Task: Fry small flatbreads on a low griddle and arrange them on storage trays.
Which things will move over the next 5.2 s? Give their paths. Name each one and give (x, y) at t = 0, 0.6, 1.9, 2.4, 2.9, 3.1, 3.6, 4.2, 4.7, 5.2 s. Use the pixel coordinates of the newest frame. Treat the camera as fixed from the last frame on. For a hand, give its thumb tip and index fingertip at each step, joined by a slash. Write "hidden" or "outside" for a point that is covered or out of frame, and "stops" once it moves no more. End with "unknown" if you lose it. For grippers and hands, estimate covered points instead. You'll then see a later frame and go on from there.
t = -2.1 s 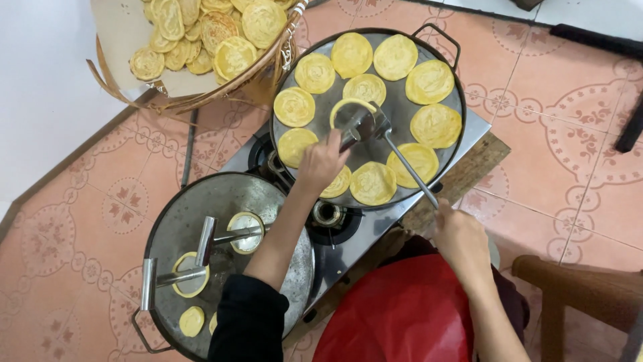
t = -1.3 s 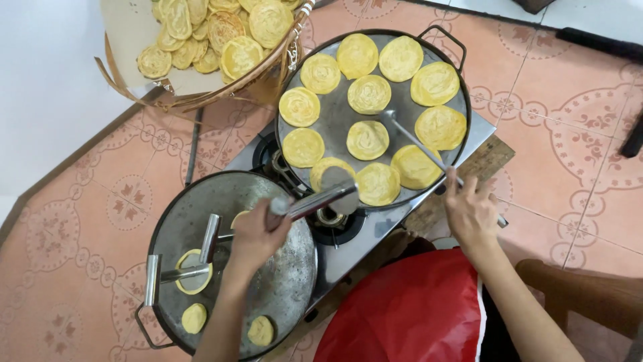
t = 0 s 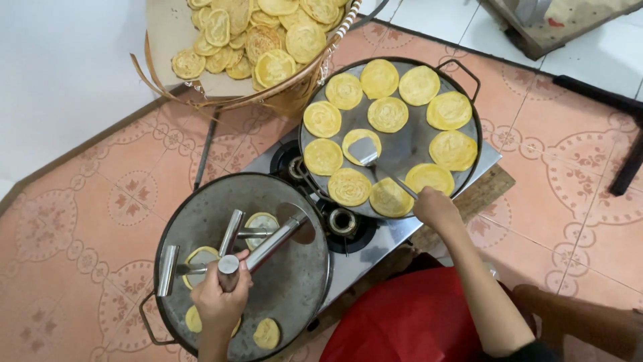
long metal spatula: (392, 177) (396, 167) (415, 159) (411, 154) (405, 155) (402, 155) (401, 154) (401, 159) (401, 159) (399, 166)
steel T-handled dough press: (266, 247) (246, 263) (235, 272) (252, 262) (251, 260) (251, 260) (251, 262) (252, 261) (254, 255) (253, 254)
yellow dough round: (235, 325) (235, 325) hidden hidden (261, 265) stops
left hand: (242, 262)/(237, 258) (217, 284)/(210, 282) (218, 270)/(214, 270) (242, 260)/(234, 262) (239, 262)/(230, 264) (236, 261)/(229, 264) (237, 261)/(229, 264) (241, 259)/(232, 260) (240, 256)/(234, 257) (235, 255)/(234, 256)
right hand: (425, 203)/(427, 205) (430, 200)/(430, 195) (442, 226)/(446, 215) (436, 228)/(436, 216) (431, 226)/(433, 216) (429, 228)/(428, 218) (430, 228)/(429, 218) (434, 228)/(431, 219) (435, 229)/(432, 217) (436, 233)/(434, 221)

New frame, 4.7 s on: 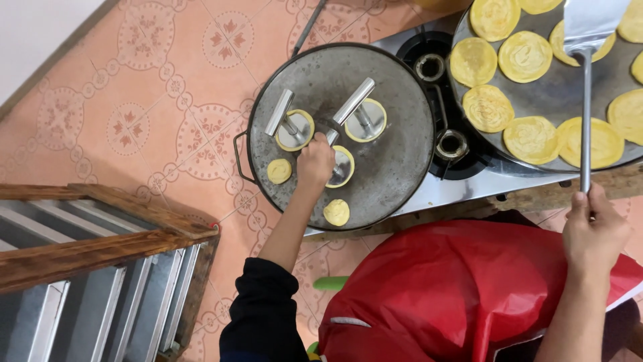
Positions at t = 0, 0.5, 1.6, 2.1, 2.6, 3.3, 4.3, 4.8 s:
long metal spatula: (587, 99) (579, 107) (568, 109) (541, 101) (539, 109) (438, 153) (418, 148) (408, 142)
steel T-handled dough press: (360, 112) (360, 112) (359, 110) (357, 109) (358, 109) (355, 109) (349, 101) (342, 100)
left hand: (327, 149)/(321, 148) (323, 146)/(322, 146) (359, 108)/(348, 93) (355, 111)/(346, 96) (354, 111)/(345, 96) (352, 109)/(340, 88) (346, 93)/(336, 93) (334, 90)/(326, 88)
right hand: (582, 197)/(586, 183) (581, 202)/(585, 188) (573, 204)/(578, 190) (557, 197)/(560, 178) (557, 199)/(559, 182) (471, 204)/(475, 193) (446, 204)/(454, 195) (431, 190)/(438, 182)

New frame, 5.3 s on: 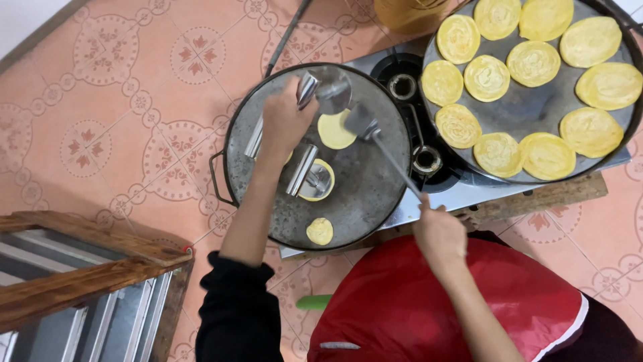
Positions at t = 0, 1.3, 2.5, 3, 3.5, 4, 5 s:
long metal spatula: (390, 159) (464, 168) (448, 161) (442, 157) (439, 159) (439, 156) (443, 162)
steel T-handled dough press: (320, 93) (366, 158) (371, 162) (373, 165) (374, 167) (373, 168) (369, 170)
yellow dough round: (320, 231) hidden (369, 175) (371, 177) (372, 178) (371, 179) (367, 183)
left hand: (312, 97)/(301, 98) (367, 152)/(354, 146) (369, 161)/(361, 150) (369, 164)/(362, 153) (369, 164)/(364, 152) (369, 167)/(363, 156) (367, 167)/(362, 158)
right hand: (424, 214)/(429, 199) (494, 242)/(493, 231) (479, 234)/(480, 217) (473, 230)/(474, 213) stops

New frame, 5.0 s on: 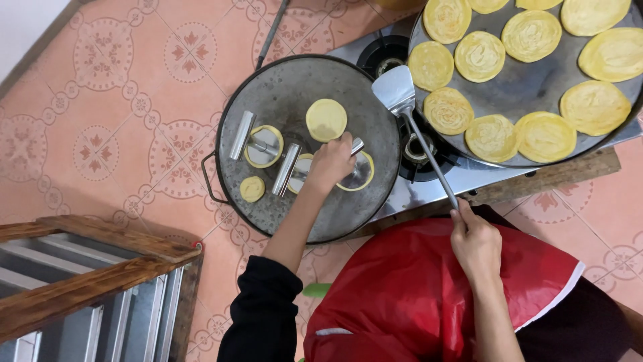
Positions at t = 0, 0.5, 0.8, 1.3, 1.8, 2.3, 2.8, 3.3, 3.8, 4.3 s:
long metal spatula: (424, 146) (432, 149) (433, 153) (430, 156) (450, 157) (441, 158) (470, 160) (597, 178) (565, 184) (553, 150)
steel T-handled dough press: (355, 159) (350, 160) (350, 164) (348, 166) (329, 183) stops
steel T-handled dough press: (252, 141) (252, 141) (252, 141) (252, 141) (252, 141) (248, 132) (288, 87) (521, 56) (531, 71) (514, 112)
round yellow flatbread: (263, 146) (263, 146) (263, 146) (263, 146) (263, 146) (262, 145) (308, 91) (530, 78) (541, 76) (542, 77)
yellow dough round: (356, 171) (352, 171) (352, 176) (350, 179) (340, 190) stops
left hand: (351, 156)/(345, 147) (348, 159)/(341, 149) (346, 165)/(339, 154) (350, 162)/(340, 152) (212, 167)/(208, 168) (245, 132)/(234, 125) (278, 90)/(261, 69) (516, 61)/(499, 45) (522, 77)/(526, 55) (516, 123)/(517, 100)
right hand: (455, 211)/(458, 200) (463, 218)/(467, 206) (464, 220)/(468, 208) (459, 222)/(461, 211) (479, 227)/(481, 212) (473, 232)/(476, 216) (507, 246)/(510, 232) (584, 273)/(593, 256) (573, 264)/(577, 252) (562, 209)/(557, 210)

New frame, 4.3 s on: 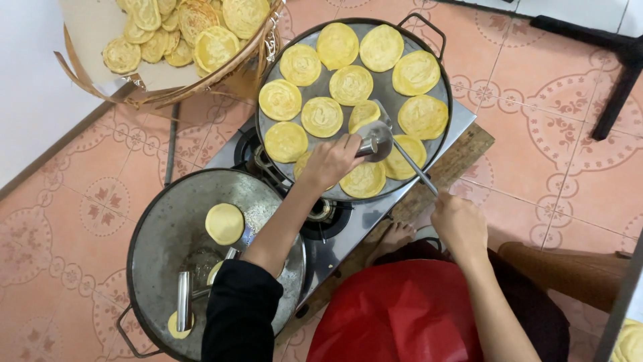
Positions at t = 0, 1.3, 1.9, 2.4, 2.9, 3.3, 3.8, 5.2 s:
long metal spatula: (410, 161) (410, 145) (426, 144) (428, 142) (427, 129) (422, 141) (442, 149) (381, 152)
steel T-handled dough press: (364, 147) (218, 262) (220, 263) (223, 267) (211, 281) (209, 280) (210, 283) (170, 313)
round yellow flatbread: (364, 118) (356, 150) stops
left hand: (366, 156)/(355, 140) (187, 283)/(176, 274) (189, 285)/(173, 281) (188, 289)/(178, 283) (174, 300)/(162, 299) (171, 302)/(159, 303) (172, 306)/(163, 306) (127, 352)/(113, 359)
right hand: (440, 204)/(441, 205) (453, 187)/(455, 187) (466, 184)/(470, 189) (464, 173)/(467, 180) (456, 166)/(461, 167) (454, 173)/(456, 176) (474, 176)/(479, 187) (419, 185)/(424, 185)

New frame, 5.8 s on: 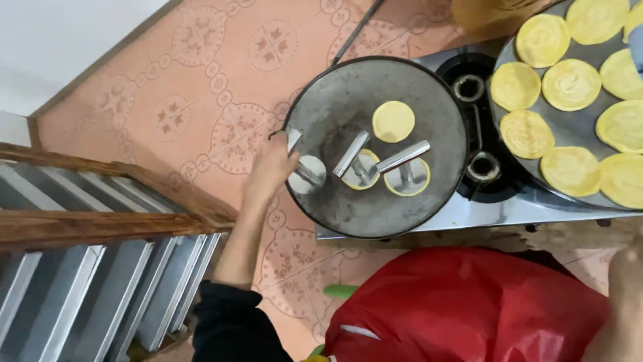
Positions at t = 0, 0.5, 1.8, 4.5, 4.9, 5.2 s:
long metal spatula: (635, 111) outside (608, 140) outside outside hidden
steel T-handled dough press: (299, 163) (324, 129) (346, 108) hidden hidden (530, 242)
left hand: (292, 153)/(285, 145) (324, 124)/(314, 112) (344, 112)/(335, 99) outside outside outside
right hand: (640, 246)/(627, 220) outside (603, 237)/(610, 221) outside outside unknown

